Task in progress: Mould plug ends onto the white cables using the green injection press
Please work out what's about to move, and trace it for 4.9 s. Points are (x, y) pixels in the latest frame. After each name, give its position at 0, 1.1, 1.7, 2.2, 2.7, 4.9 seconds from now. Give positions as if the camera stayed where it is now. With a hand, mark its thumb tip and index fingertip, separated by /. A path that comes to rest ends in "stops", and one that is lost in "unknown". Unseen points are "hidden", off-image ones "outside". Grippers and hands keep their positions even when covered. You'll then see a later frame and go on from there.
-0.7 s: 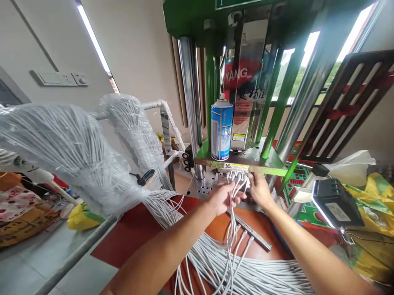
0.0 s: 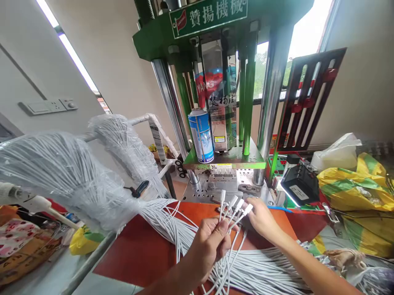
metal plug holder bar: (245, 226) (245, 226) (235, 212) hidden hidden hidden
bunch of four white cables: (234, 250) (234, 250) (234, 239) (224, 189) (227, 193) (224, 198)
left hand: (229, 218)/(235, 230) (215, 210)/(219, 217) (242, 273)/(233, 262) (229, 187)/(224, 193) (221, 185)/(225, 177) (178, 289)/(191, 270)
right hand: (243, 202)/(243, 210) (327, 250)/(318, 244) (252, 219)/(250, 219) unknown

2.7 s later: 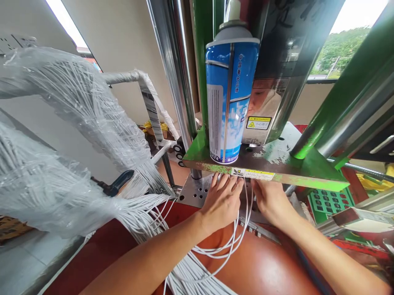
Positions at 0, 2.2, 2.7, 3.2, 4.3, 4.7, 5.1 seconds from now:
bunch of four white cables: (244, 205) (243, 217) (243, 217) (242, 203) (230, 212) stops
left hand: (238, 194)/(244, 183) outside outside (256, 247)/(249, 241) outside unknown

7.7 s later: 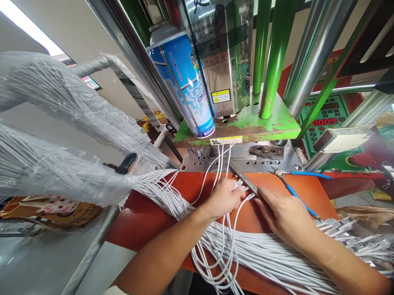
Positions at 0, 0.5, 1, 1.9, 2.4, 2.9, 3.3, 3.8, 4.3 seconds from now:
metal plug holder bar: (246, 182) (247, 182) (246, 186) (244, 184) (245, 184) (242, 185) (244, 185) (252, 195) (252, 195)
bunch of four white cables: (220, 164) (220, 164) (220, 164) (220, 164) (220, 164) (220, 164) (220, 164) (220, 164) (227, 155)
bunch of four white cables: (231, 209) (232, 211) (230, 216) (233, 211) (234, 210) (231, 212) (235, 212) stops
left hand: (246, 188)/(244, 199) (244, 186)/(239, 199) (246, 190)/(235, 200) (230, 184)/(230, 192) (229, 187)/(229, 193) (230, 181)/(228, 192) (235, 192)/(232, 198) (225, 173)/(226, 175) (233, 136)/(234, 143)
right hand: (258, 200)/(256, 197) (261, 199)/(259, 197) (258, 206)/(256, 199) (262, 200)/(260, 194) (262, 200)/(260, 194) (258, 206)/(252, 199) (260, 200)/(255, 195) (252, 152)/(252, 144) (240, 121)/(243, 120)

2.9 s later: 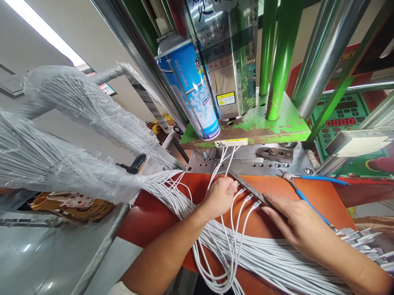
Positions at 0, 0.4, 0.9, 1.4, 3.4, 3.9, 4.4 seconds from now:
metal plug holder bar: (248, 188) (251, 188) (259, 198) (259, 198) (245, 186) hidden hidden
bunch of four white cables: (223, 162) (223, 162) (223, 162) (233, 157) hidden hidden hidden
bunch of four white cables: (237, 215) (241, 215) (244, 217) (244, 217) (243, 211) (240, 160) (240, 161)
left hand: (236, 182)/(234, 194) (241, 194)/(238, 201) (230, 175)/(232, 177) (239, 137)/(240, 144) (261, 251)/(249, 231) (248, 154)/(241, 161) (233, 148)/(237, 141)
right hand: (265, 210)/(259, 203) (267, 204)/(262, 198) (260, 153)/(260, 145) (247, 122)/(250, 120) (267, 198)/(261, 197) (241, 119)/(244, 119) (246, 130)/(244, 131)

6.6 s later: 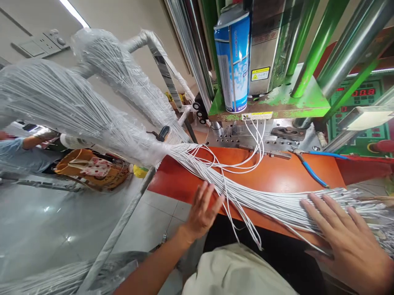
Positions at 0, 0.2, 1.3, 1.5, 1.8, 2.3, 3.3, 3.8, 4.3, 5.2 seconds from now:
metal plug holder bar: (278, 155) (278, 155) (278, 155) (278, 155) (278, 155) (267, 156) (272, 155) (276, 161) (274, 157) (274, 158)
bunch of four white cables: hidden hidden hidden (292, 219) (266, 189) (259, 170) (256, 175) stops
left hand: (211, 205)/(223, 196) (240, 220)/(244, 219) (264, 163)/(258, 175) (311, 203)/(299, 210) (282, 190)/(277, 199) (279, 159)/(271, 166) (271, 158)/(266, 167) (269, 161)/(267, 167) (260, 157)/(256, 162) (257, 157)/(254, 160)
right hand: (309, 234)/(305, 203) (309, 255)/(309, 203) unknown

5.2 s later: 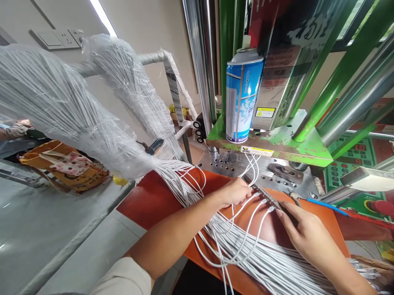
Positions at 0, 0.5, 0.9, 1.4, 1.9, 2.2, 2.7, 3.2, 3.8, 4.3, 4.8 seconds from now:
metal plug holder bar: (270, 199) (266, 197) (267, 200) (264, 197) (264, 198) (262, 198) (261, 198) (266, 199) (259, 196) (265, 203) (265, 203)
bunch of four white cables: (252, 168) (252, 168) (252, 168) (252, 168) (252, 168) (252, 168) (252, 168) (249, 176) (248, 170) (252, 165) (254, 163)
left hand: (252, 194)/(249, 198) (252, 193)/(247, 197) (250, 192)/(247, 202) (252, 201)/(246, 207) (266, 221)/(258, 219) (263, 220)/(258, 222) (263, 216)/(260, 222) (261, 161)/(257, 163) (261, 157)/(263, 162) (257, 150)/(261, 161) (257, 146)/(261, 154)
right hand: (278, 212)/(274, 207) (276, 213)/(270, 209) (278, 217)/(270, 212) (276, 216)/(269, 213) (275, 211)/(271, 209) (274, 212)/(268, 209) (274, 213)/(266, 209) (281, 209)/(270, 207) (279, 204)/(272, 197) unknown

